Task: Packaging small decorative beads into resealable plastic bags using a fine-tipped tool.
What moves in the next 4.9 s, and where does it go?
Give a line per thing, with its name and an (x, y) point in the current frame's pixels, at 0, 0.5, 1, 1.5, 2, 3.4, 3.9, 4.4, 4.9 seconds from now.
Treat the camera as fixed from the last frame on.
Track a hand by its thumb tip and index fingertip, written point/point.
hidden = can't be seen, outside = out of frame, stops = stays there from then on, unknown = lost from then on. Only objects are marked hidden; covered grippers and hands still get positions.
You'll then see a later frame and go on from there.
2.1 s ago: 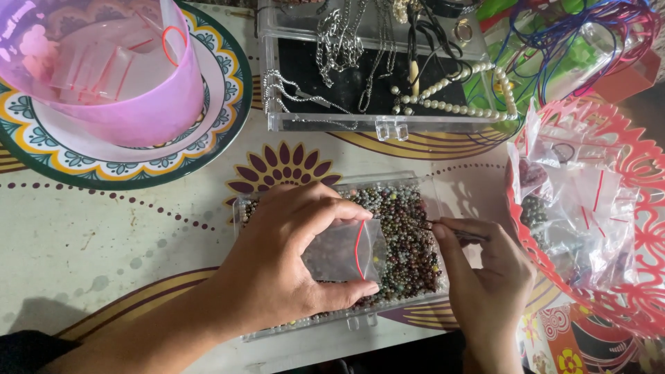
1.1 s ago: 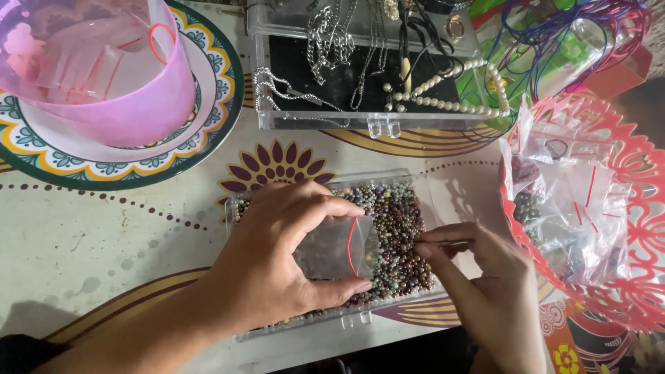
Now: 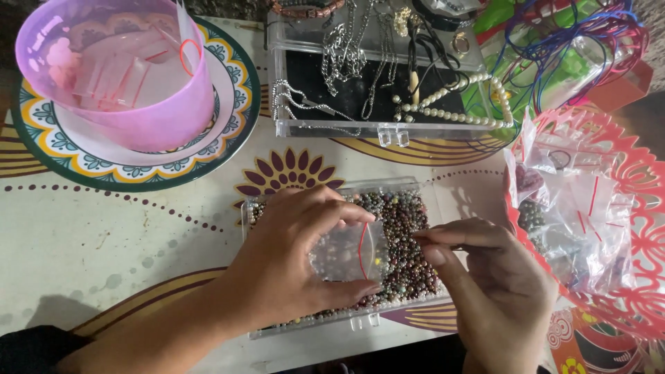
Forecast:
small clear zip bag with red seal and beads: (348, 250) (354, 234) (384, 238) (381, 249) (378, 242) (378, 246) (378, 247) (379, 247) (374, 241)
black fine-tipped tweezers: (447, 243) (470, 259) (470, 264) (472, 254) (442, 277) (434, 276) (447, 267) (459, 260) (458, 216)
left hand: (374, 286)/(371, 225) (375, 276)/(371, 208) (405, 278)/(401, 214) (407, 289)/(403, 220) (399, 279)/(396, 212) (402, 278)/(396, 215) (403, 278)/(398, 217) (403, 280)/(399, 218) (399, 274)/(392, 213)
right hand: (433, 258)/(445, 239) (469, 266)/(468, 255) (457, 270)/(456, 261) (477, 262)/(488, 254) (443, 287)/(433, 272) (427, 285)/(425, 274) (437, 279)/(434, 268) (449, 268)/(451, 261) (459, 224)/(465, 214)

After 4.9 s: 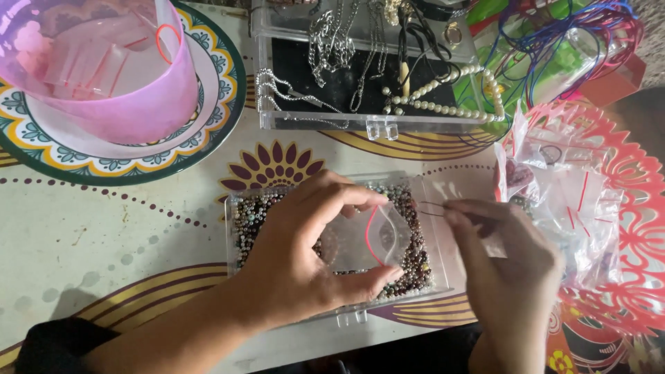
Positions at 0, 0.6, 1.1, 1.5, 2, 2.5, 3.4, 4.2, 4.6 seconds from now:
black fine-tipped tweezers: (452, 213) (434, 255) (446, 216) (446, 213) (463, 232) (450, 242) (467, 230) (429, 224) (443, 220)
left hand: (391, 272)/(383, 209) (385, 258)/(370, 191) (386, 261)/(376, 199) (386, 265)/(379, 203) (390, 268)/(382, 207) (387, 265)/(381, 206) (388, 267)/(384, 207) (385, 263)/(378, 205) (387, 266)/(379, 204)
right hand: (453, 221)/(460, 210) (415, 263)/(420, 250) (439, 221)/(443, 210) (437, 219)/(440, 207) (466, 249)/(481, 233) (443, 253)/(438, 236) (466, 240)/(469, 227) (420, 231)/(413, 215) (432, 228)/(429, 213)

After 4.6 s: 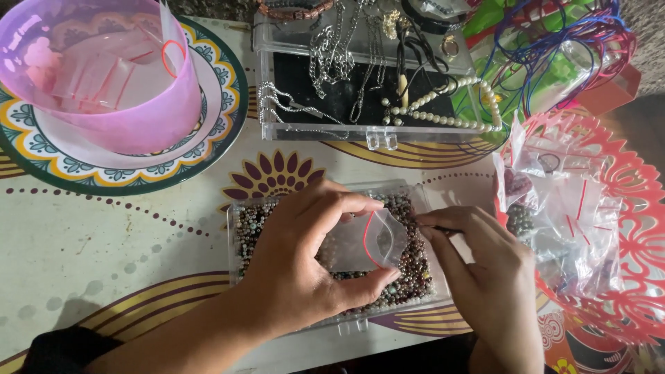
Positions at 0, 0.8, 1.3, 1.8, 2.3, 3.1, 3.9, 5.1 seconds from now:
black fine-tipped tweezers: (441, 228) (443, 237) (456, 246) (449, 231) (454, 236) (455, 232) (451, 259) (457, 278)
right hand: (430, 235)/(427, 221) (437, 247)/(430, 232) (454, 257)/(453, 244) (440, 238)/(441, 228) (446, 241)/(447, 232) (449, 241)/(452, 229) (450, 271)/(444, 257) (446, 292)/(440, 281)

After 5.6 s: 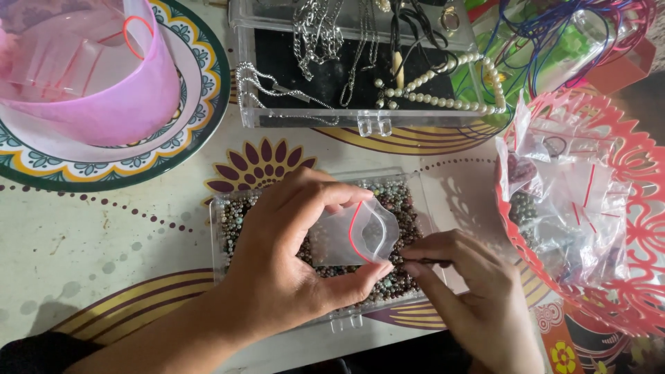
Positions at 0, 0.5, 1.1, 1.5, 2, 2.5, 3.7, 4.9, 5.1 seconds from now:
small clear zip bag with red seal and beads: (354, 233) (352, 233) (345, 228) (343, 223) (338, 223) (341, 227) (279, 200) (288, 206) (286, 205)
black fine-tipped tweezers: (428, 261) (446, 272) (416, 220) (425, 215) (418, 253) (454, 269) (388, 218) (398, 264) (364, 280)
left hand: (377, 266)/(367, 201) (376, 264)/(366, 200) (372, 256)/(357, 193) (370, 251)/(352, 187) (369, 251)/(349, 187) (372, 254)/(353, 191) (320, 221)/(287, 157) (321, 226)/(294, 165) (321, 226)/(293, 164)
right hand: (416, 267)/(412, 253) (433, 283)/(424, 269) (403, 229)/(399, 210) (410, 226)/(408, 209) (402, 263)/(400, 249) (445, 281)/(435, 268) (387, 231)/(372, 207) (400, 279)/(382, 265) (366, 292)/(350, 278)

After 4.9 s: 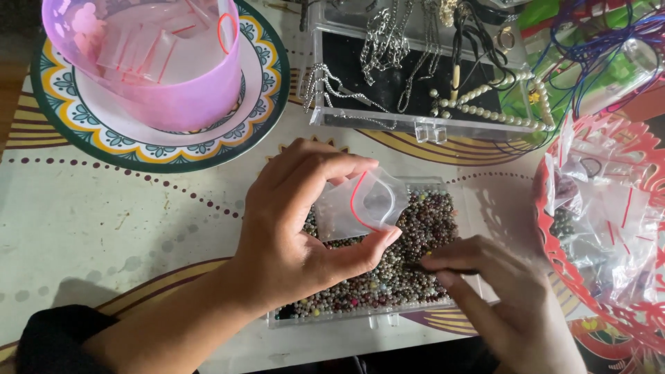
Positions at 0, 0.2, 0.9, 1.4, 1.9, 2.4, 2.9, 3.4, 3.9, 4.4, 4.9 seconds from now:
small clear zip bag with red seal and beads: (359, 205) (359, 204) (361, 205) (359, 200) (353, 193) (353, 197) (351, 198) (357, 207) (364, 211) (369, 234) (400, 223)
black fine-tipped tweezers: (442, 269) (408, 282) (468, 228) (440, 272) (397, 250) (426, 210) (403, 240) (468, 265) (442, 294) stops
left hand: (387, 227)/(373, 167) (387, 226)/(373, 167) (388, 225)/(374, 166) (388, 222)/(371, 162) (385, 220)/(364, 155) (384, 221)/(363, 160) (384, 222)/(362, 159) (389, 231)/(373, 170) (359, 205)/(387, 162) (371, 215)/(396, 212) (369, 248)/(416, 241)
right hand: (443, 284)/(425, 269) (409, 294)/(394, 279) (471, 235)/(464, 224) (437, 286)/(424, 269) (385, 271)/(376, 251) (418, 226)/(415, 209) (384, 261)/(377, 241) (462, 278)/(457, 260) (441, 338)/(440, 283) (403, 243)/(410, 206) (424, 187)/(435, 176)

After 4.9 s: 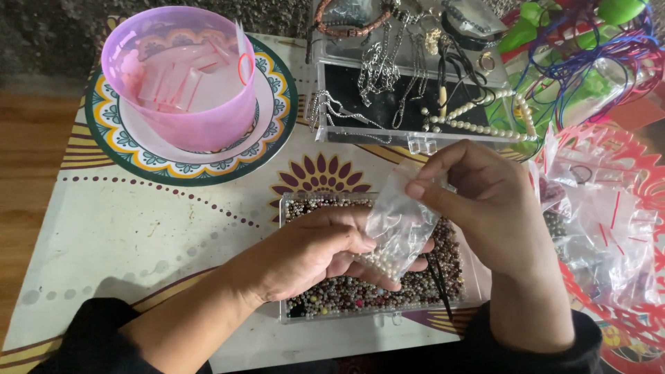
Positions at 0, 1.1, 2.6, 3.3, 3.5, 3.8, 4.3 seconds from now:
small clear zip bag with red seal and beads: (400, 225) (381, 225) (604, 208) (598, 209) (598, 209) hidden hidden
left hand: (367, 242)/(410, 237) (378, 221)/(380, 211) (363, 209)/(362, 193) (321, 181)/(319, 160) (286, 178)/(275, 148) (206, 114)/(193, 89) (202, 103)/(182, 75)
right hand: (417, 191)/(426, 181) (402, 220)/(404, 198) outside/(660, 243) (646, 230)/(639, 218) (543, 247)/(552, 227) (444, 259)/(444, 240) (420, 263)/(420, 239)

